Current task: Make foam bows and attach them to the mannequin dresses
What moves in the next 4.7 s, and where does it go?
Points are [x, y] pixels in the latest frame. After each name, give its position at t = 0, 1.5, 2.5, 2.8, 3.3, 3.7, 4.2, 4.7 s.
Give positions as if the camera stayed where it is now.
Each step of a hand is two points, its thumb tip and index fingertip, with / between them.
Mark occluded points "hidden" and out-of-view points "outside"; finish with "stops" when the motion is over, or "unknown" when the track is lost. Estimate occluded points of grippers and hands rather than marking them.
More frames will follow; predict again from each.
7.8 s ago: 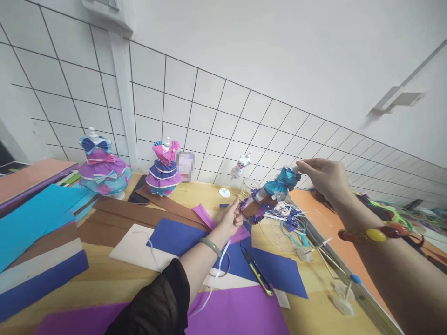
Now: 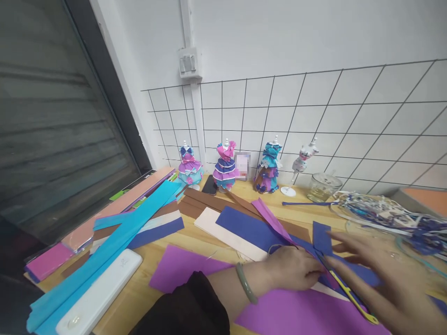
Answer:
thin tape roll with trailing white strip: [277, 253] [300, 268] [361, 255] [374, 256] [348, 251] [345, 250] [367, 257] [387, 260]
narrow purple foam strip: [281, 230] [305, 230] stops
left hand: [318, 275]/[326, 276] [311, 240]/[308, 236] [344, 254]/[342, 247] [351, 259]/[350, 253] [344, 255]/[332, 244] [332, 251]/[332, 255] [339, 266]/[348, 265] [344, 261]/[349, 253]

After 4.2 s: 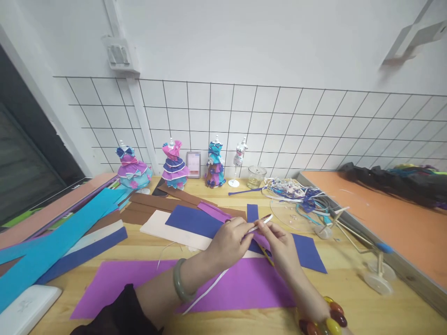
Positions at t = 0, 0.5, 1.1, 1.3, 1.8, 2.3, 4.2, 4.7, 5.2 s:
thin tape roll with trailing white strip: [263, 221] [272, 221] [268, 219] [270, 218] [309, 220] [304, 234] [299, 251] stops
narrow purple foam strip: [217, 212] [217, 212] [217, 212] [217, 212] [217, 212] [238, 226] [232, 237] [237, 241] [233, 238]
left hand: [252, 234]/[258, 232] [253, 229]/[257, 222] [257, 234]/[258, 241] [253, 233]/[255, 238] [262, 286]/[264, 286] [242, 238]/[241, 236] [249, 256]/[245, 256] [236, 232]/[238, 232] [225, 232]/[229, 232]
right hand: [260, 224]/[255, 226] [280, 214]/[278, 214] [276, 215]/[272, 216] [282, 212]/[277, 212] [316, 206]/[309, 205] [291, 216]/[286, 221] [254, 240]/[255, 246] [251, 240]/[249, 244] [257, 236]/[256, 241]

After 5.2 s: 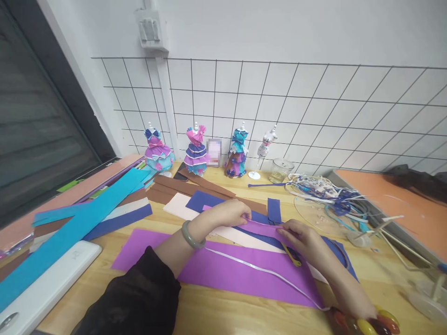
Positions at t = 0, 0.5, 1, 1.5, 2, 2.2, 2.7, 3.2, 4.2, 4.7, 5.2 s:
narrow purple foam strip: [260, 228] [255, 238] [254, 234] [253, 225] [262, 229] [265, 235] [265, 231] [259, 239] [268, 236] [264, 233] [261, 232]
small dark blue foam rectangle: [274, 210] [274, 210] [274, 210] [274, 210] [274, 210] [274, 210] [274, 210] [274, 210] [271, 220] [261, 223] [261, 223]
left hand: [246, 222]/[250, 222] [254, 238]/[257, 239] [246, 229]/[247, 231] [236, 221]/[235, 220] [251, 227]/[249, 227] [258, 235]/[259, 233] [261, 226]/[259, 228] [240, 230]/[239, 229] [252, 217]/[248, 222] [258, 208]/[259, 214] [261, 201]/[267, 211]
right hand: [280, 231]/[278, 236] [269, 236]/[263, 237] [276, 236]/[273, 239] [285, 229]/[290, 240] [272, 231]/[268, 215] [269, 234]/[264, 232] [270, 233]/[266, 234] [283, 222]/[279, 221] [289, 225]/[290, 218] [276, 225]/[271, 221] [276, 226]/[270, 221]

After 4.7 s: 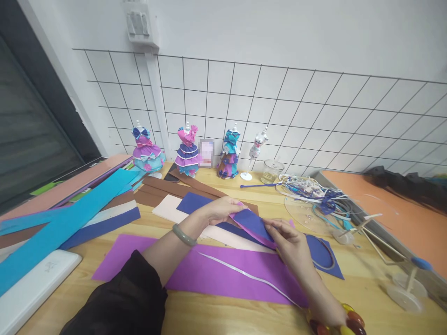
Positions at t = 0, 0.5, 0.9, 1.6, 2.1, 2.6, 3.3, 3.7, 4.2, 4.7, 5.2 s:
narrow purple foam strip: [255, 236] [253, 235] [247, 208] [250, 210] [254, 211] [258, 214] [256, 232] [255, 233] [259, 237] [259, 220] [260, 223]
small dark blue foam rectangle: [253, 224] [253, 225] [253, 224] [253, 223] [254, 225] [257, 227] [258, 223] [258, 226] [260, 226] [258, 228] [247, 216]
left hand: [250, 209]/[250, 215] [253, 203]/[258, 212] [252, 215]/[254, 211] [256, 212]/[258, 214] [259, 216]/[260, 217] [262, 219]/[263, 222] [258, 208]/[258, 213] [261, 212]/[260, 216] [263, 216]/[262, 220] [262, 216]/[262, 219] [248, 206]/[252, 209]
right hand: [267, 226]/[262, 222] [267, 227]/[261, 223] [264, 228]/[260, 223] [262, 229]/[262, 218] [264, 230]/[264, 217] [261, 232]/[257, 223] [269, 227]/[272, 221] [267, 229]/[267, 231] [267, 228]/[266, 231] [266, 228]/[267, 228] [255, 243]/[254, 219]

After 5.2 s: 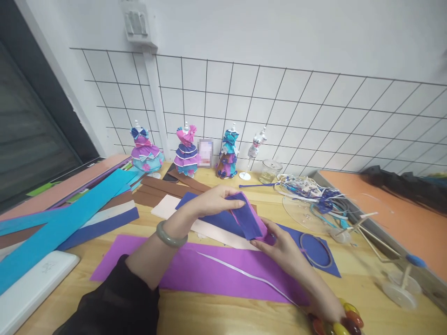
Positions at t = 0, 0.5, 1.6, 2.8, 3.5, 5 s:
narrow purple foam strip: [258, 222] [257, 221] [291, 225] [275, 207] [265, 206] [254, 212]
small dark blue foam rectangle: [245, 216] [236, 199] [265, 213] [267, 216] [255, 222] [260, 236]
left hand: [247, 205]/[250, 209] [235, 189]/[237, 191] [257, 206]/[258, 203] [258, 208]/[260, 206] [265, 217]/[264, 219] [271, 233]/[273, 231]
right hand: [253, 242]/[252, 218] [268, 234]/[261, 223] [275, 219]/[270, 218] [281, 219]/[278, 214] [280, 218]/[277, 219] [275, 221]/[274, 219]

